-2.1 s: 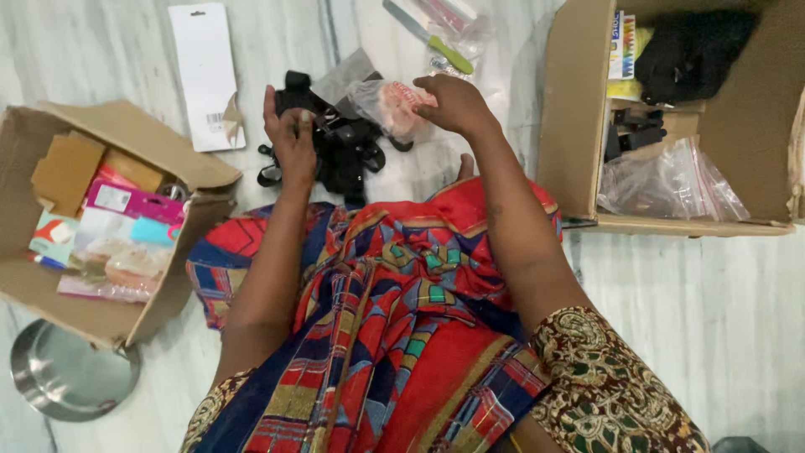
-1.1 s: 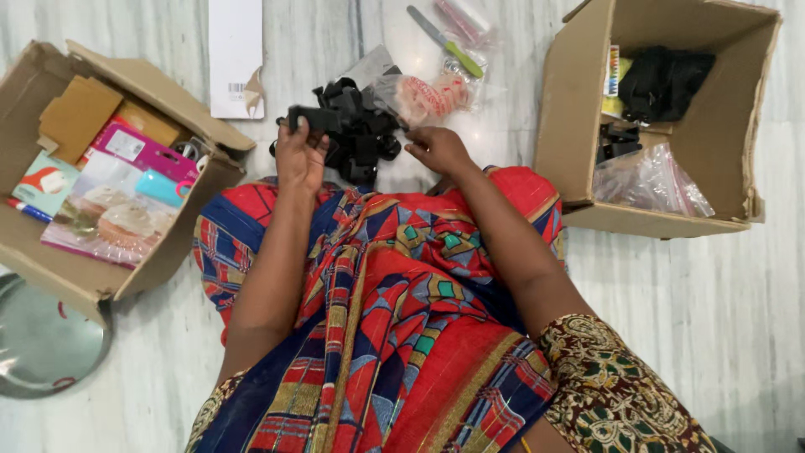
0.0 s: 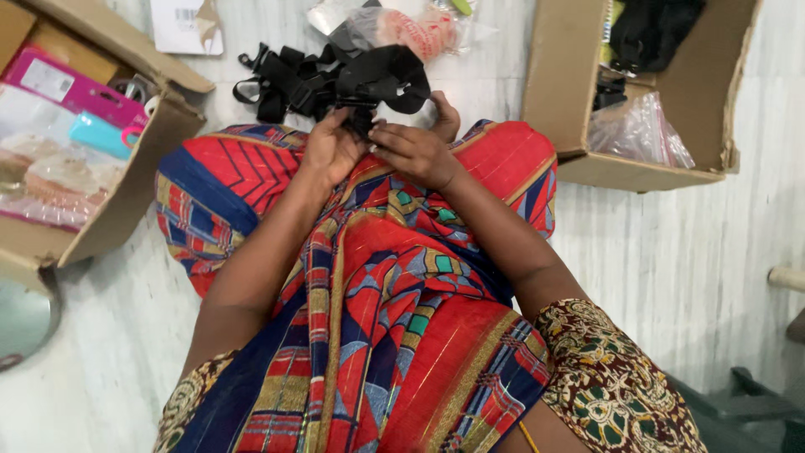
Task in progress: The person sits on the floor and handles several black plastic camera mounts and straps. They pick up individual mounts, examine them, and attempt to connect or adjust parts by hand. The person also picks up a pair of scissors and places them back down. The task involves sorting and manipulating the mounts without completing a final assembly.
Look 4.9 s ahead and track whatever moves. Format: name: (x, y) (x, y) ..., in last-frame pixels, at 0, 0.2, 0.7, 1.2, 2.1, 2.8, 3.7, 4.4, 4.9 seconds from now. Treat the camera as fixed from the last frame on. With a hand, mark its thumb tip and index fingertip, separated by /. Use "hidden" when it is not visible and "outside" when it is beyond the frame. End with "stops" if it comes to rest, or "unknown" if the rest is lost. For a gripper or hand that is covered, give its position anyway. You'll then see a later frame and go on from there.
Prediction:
black strap mount with phone clamp: (377, 86) (365, 89) (370, 90) (374, 98) (372, 98) (381, 102) (421, 89) (343, 97) (446, 84)
left hand: (337, 99)/(361, 94) (343, 107)/(342, 81) (348, 110)/(343, 83) (350, 108)/(351, 90) (355, 108)/(352, 108) (349, 102)/(337, 77) (390, 139)/(351, 74) (308, 94)/(319, 75) (416, 176)/(420, 128)
right hand: (384, 154)/(379, 146) (386, 134)/(391, 129) (383, 135)/(394, 113) (383, 137)/(393, 117) (393, 124)/(397, 127) (418, 96)/(406, 92) (453, 77)/(418, 74) (416, 110)/(387, 96) (494, 97)/(489, 50)

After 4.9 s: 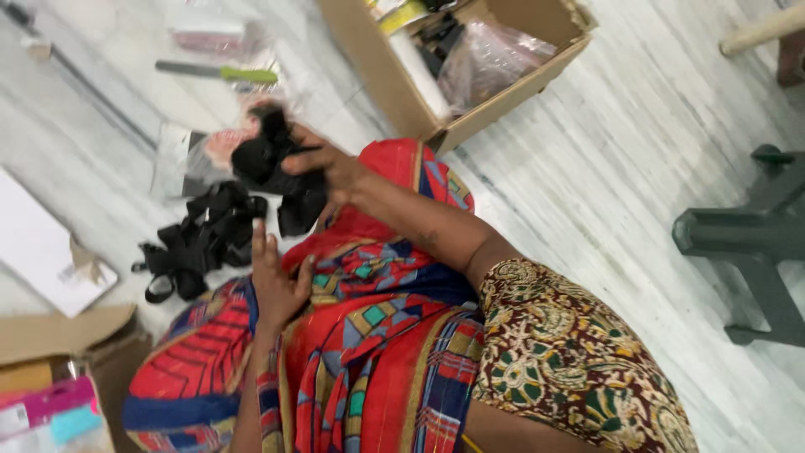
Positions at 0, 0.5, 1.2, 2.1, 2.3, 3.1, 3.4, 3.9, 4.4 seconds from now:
black strap mount with phone clamp: (279, 166) outside hidden hidden hidden hidden hidden hidden hidden
black strap mount with buckle plate: hidden hidden (222, 243) (209, 235) (239, 246) (256, 220) (260, 222) (264, 229) (257, 234)
left hand: (308, 257)/(267, 232) (292, 246)/(261, 221) (192, 244)/(175, 239) (192, 252)/(174, 238) (201, 247)/(192, 232) (235, 241)/(216, 225) (234, 235)/(208, 235) (250, 233)/(235, 218) (259, 241)/(240, 233)
right hand: (292, 169)/(263, 137) outside (280, 152)/(272, 148) (265, 206)/(252, 186) (277, 234)/(240, 188) (273, 207)/(267, 200) (269, 201)/(263, 201) (263, 210)/(261, 215) (270, 216)/(265, 212)

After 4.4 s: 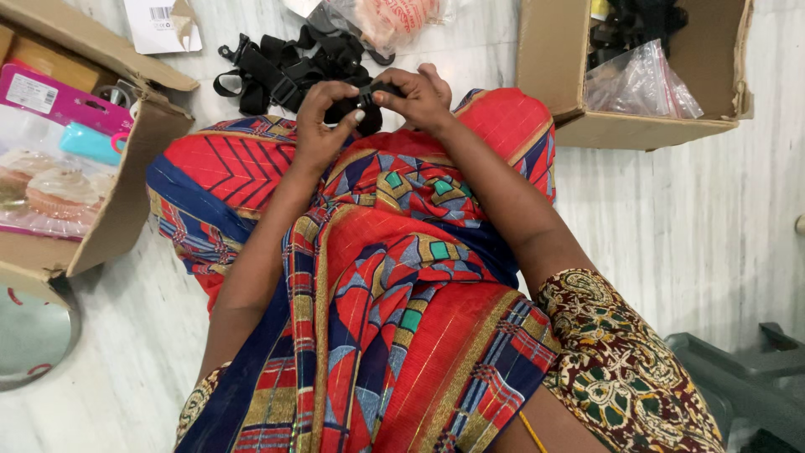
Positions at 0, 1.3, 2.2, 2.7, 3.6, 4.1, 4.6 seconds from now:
black strap mount with wide band: (333, 53) (333, 53) (354, 69) (351, 72) (359, 113) (360, 115) (350, 116)
left hand: (360, 115)/(350, 94) (265, 62)/(238, 35) (334, 74)/(336, 61) (316, 77)/(319, 66) (361, 123)/(353, 91) (363, 123)/(355, 94) (331, 129)/(340, 86)
right hand: (376, 99)/(372, 91) outside (389, 64)/(396, 60) (370, 107)/(378, 85) (371, 97)/(369, 79) (371, 92)/(375, 82) (369, 116)/(355, 89)

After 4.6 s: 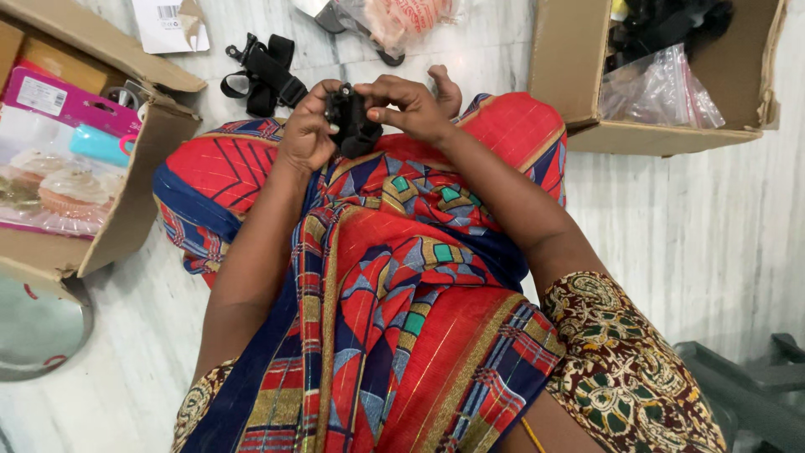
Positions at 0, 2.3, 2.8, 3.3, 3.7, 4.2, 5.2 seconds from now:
black strap mount with thumbscrew: (263, 74) (263, 74) (278, 85) (328, 72) (370, 100) (357, 111) (354, 113)
left hand: (333, 131)/(343, 87) (224, 41)/(175, 13) (267, 79)/(236, 60) (312, 95)/(302, 89) (346, 109)/(337, 81) (350, 114)/(351, 95) (356, 102)/(339, 80)
right hand: (372, 118)/(358, 90) outside (432, 31)/(437, 18) (377, 71)/(377, 55) (375, 95)/(373, 66) (375, 101)/(371, 78) (372, 101)/(380, 83)

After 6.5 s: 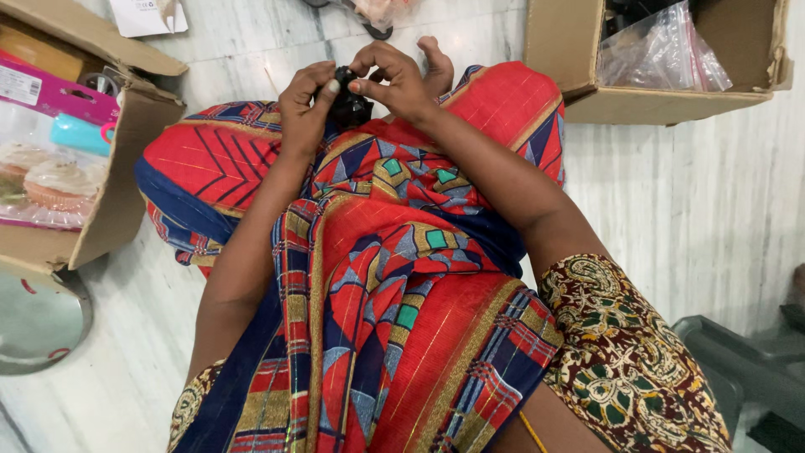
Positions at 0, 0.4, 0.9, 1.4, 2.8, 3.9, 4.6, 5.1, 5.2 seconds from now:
black strap mount with thumbscrew: (347, 101) (343, 95) (349, 96) (342, 98) (345, 99) (355, 124) (349, 110) (351, 115) (351, 117)
left hand: (335, 85)/(336, 78) (348, 91)/(324, 49) (349, 96)/(341, 74) (349, 90)/(338, 75) (350, 92)/(338, 75) (353, 101)/(348, 86) (356, 107)/(343, 91) (351, 104)/(345, 91) (352, 101)/(347, 94)
right hand: (354, 87)/(353, 72) (362, 83)/(353, 66) (366, 85)/(350, 52) (348, 108)/(358, 76) (358, 101)/(348, 64) (373, 113)/(358, 89) (367, 108)/(359, 84) stops

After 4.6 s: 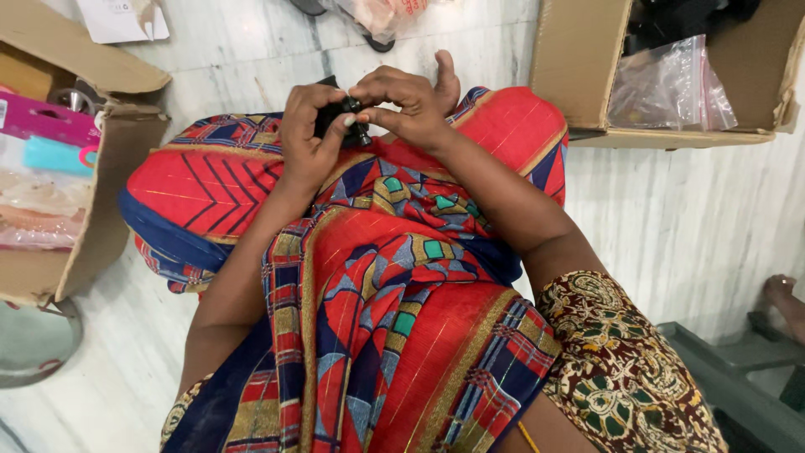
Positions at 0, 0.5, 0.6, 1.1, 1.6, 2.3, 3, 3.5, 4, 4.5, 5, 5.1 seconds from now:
black strap mount with thumbscrew: (342, 117) (344, 121) (344, 123) (357, 129) (343, 127) (355, 122) (363, 123) (383, 118) (379, 109) (366, 99) (361, 125) (360, 131)
green-handled knife: hidden hidden hidden hidden hidden hidden hidden outside outside (437, 70) (416, 103) (421, 106)
left hand: (350, 115)/(337, 98) (345, 111)/(338, 98) (345, 108)/(341, 100) (351, 107)/(348, 73) (336, 91)/(338, 85) (342, 107)/(343, 79) (350, 106)/(346, 81) (358, 103)/(359, 86) (354, 95)/(356, 76) (341, 79)/(344, 61) (332, 91)/(345, 73) (331, 97)/(346, 80)
right hand: (361, 115)/(353, 90) (362, 114)/(354, 94) (362, 114)/(354, 94) (360, 110)/(351, 91) (349, 106)/(347, 86) (355, 93)/(349, 83) (358, 102)/(355, 88) (394, 26)/(394, 11) outside (515, 69)/(509, 60) (491, 107)/(484, 105) (497, 109)/(489, 104)

